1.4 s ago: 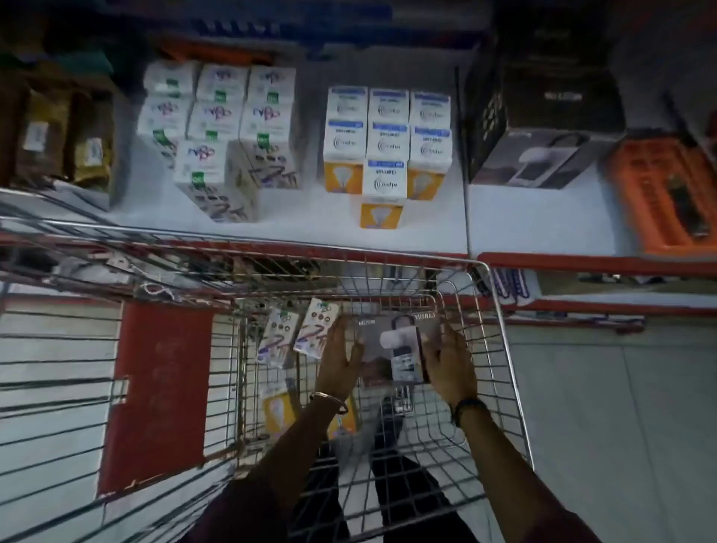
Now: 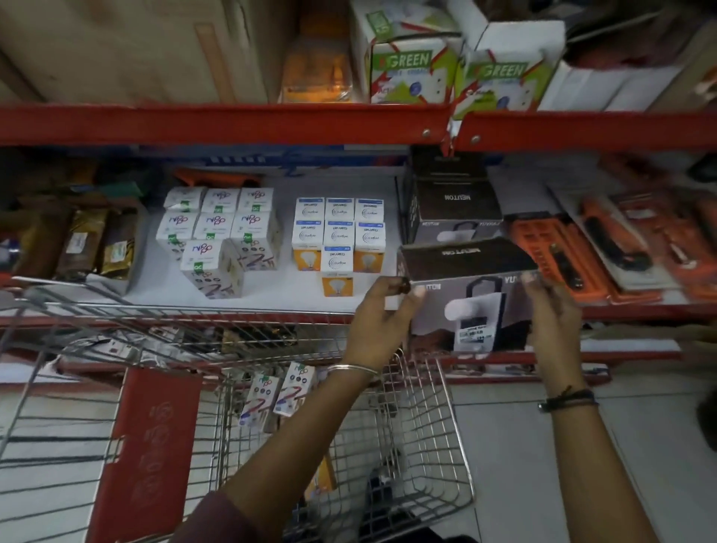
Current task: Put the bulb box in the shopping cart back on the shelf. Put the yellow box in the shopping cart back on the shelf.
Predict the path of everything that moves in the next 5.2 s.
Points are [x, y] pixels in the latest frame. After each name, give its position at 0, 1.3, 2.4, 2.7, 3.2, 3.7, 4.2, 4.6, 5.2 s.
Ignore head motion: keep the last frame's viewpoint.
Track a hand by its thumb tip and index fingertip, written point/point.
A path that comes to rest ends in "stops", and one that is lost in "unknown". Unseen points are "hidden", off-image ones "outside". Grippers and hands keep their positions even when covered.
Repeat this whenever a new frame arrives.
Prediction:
black Neuton bulb box: [468, 297] [481, 269] stops
yellow and white Wipro box: [253, 458] [253, 458] [254, 502] [254, 504] [260, 475] [279, 325] [298, 268] [307, 269] [305, 268]
yellow and white Wipro box: [322, 476] [322, 476] [317, 489] [317, 488] [319, 448] [351, 335] [376, 268] [368, 271] [370, 270]
left hand: [422, 286]/[415, 281] [337, 348]/[332, 335] [260, 501]/[262, 472] [265, 498]/[267, 464] [263, 481]/[266, 438] [282, 342]/[280, 293] [289, 287]/[294, 254] [292, 290]/[301, 255] [248, 357]/[247, 337]
right hand: [525, 276]/[520, 276] [423, 330]/[429, 321] [311, 481]/[318, 453] [313, 479]/[319, 456] [318, 455]/[319, 416] [342, 359]/[347, 309] [370, 287]/[377, 244] [371, 285]/[368, 250] [315, 352]/[317, 329]

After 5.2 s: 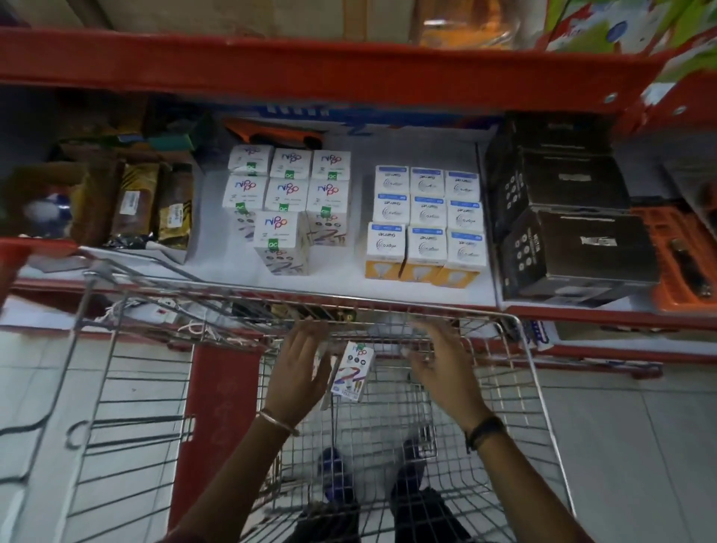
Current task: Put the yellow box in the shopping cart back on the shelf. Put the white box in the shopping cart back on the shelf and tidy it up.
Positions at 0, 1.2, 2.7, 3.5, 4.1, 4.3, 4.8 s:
white Nippo box: hidden [316, 384] [208, 236] [239, 242] stops
white Nippo box: [353, 371] [347, 384] [325, 234] [318, 243] stops
left hand: [329, 349]/[326, 327] [325, 368]/[313, 352] [232, 252]/[204, 232] [229, 257]/[220, 199] [234, 245]/[241, 199] [235, 245]/[241, 201] [250, 266]/[256, 209]
right hand: [404, 350]/[406, 324] [340, 357]/[367, 352] [308, 248]/[342, 229] [310, 276]/[306, 216] [326, 263]/[300, 218] [324, 264]/[301, 220] [313, 261]/[315, 218]

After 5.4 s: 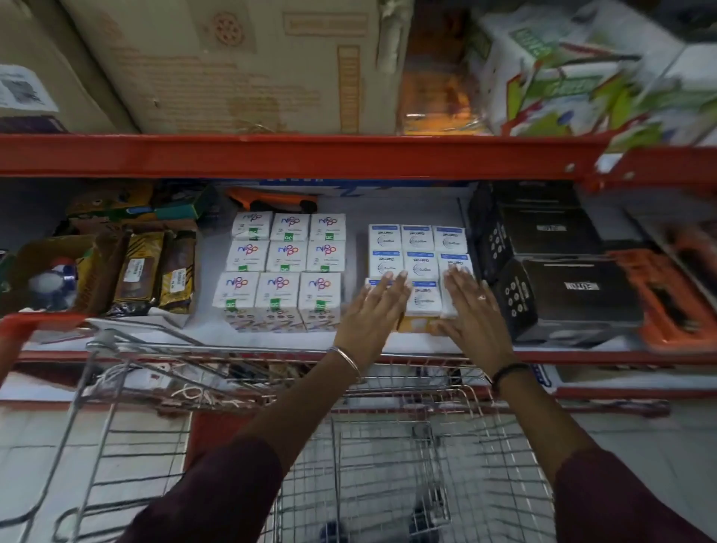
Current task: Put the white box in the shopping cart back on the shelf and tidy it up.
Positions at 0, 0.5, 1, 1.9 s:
black Neuton bulb box: [569, 298] [569, 298] [569, 298] [543, 298]
left hand: [378, 333]/[401, 285] [358, 325]/[391, 280] [365, 316]/[389, 276] [547, 333]/[562, 286]
right hand: [433, 322]/[447, 273] [433, 331]/[436, 283] [432, 328]/[430, 282] [572, 335]/[587, 284]

